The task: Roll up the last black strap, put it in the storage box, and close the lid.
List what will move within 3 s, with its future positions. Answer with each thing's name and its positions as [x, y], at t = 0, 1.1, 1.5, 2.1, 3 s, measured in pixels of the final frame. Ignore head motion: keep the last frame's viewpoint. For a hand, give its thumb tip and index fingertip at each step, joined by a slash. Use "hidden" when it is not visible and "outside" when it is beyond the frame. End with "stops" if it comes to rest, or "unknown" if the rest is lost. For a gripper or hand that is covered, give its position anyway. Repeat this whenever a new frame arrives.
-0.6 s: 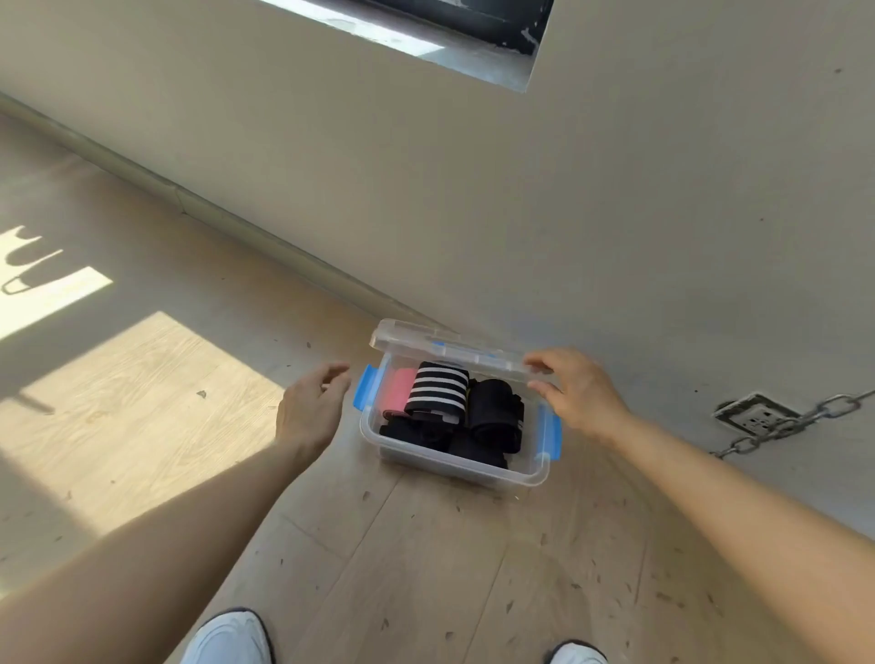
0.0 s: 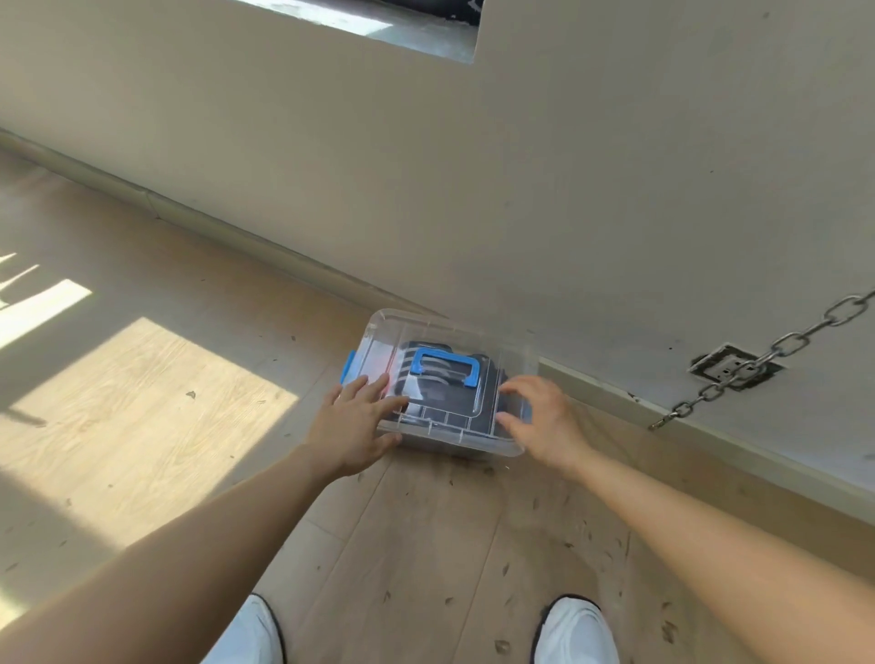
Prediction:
left hand: [406, 429]/[410, 389] [472, 438]/[474, 395] [466, 447]/[474, 400] [397, 391]/[403, 367] [362, 380]/[355, 363]
right hand: [498, 417]/[500, 391] [524, 396]/[539, 386] [522, 404]/[537, 379] [432, 414]/[432, 368] [411, 428]/[409, 386]

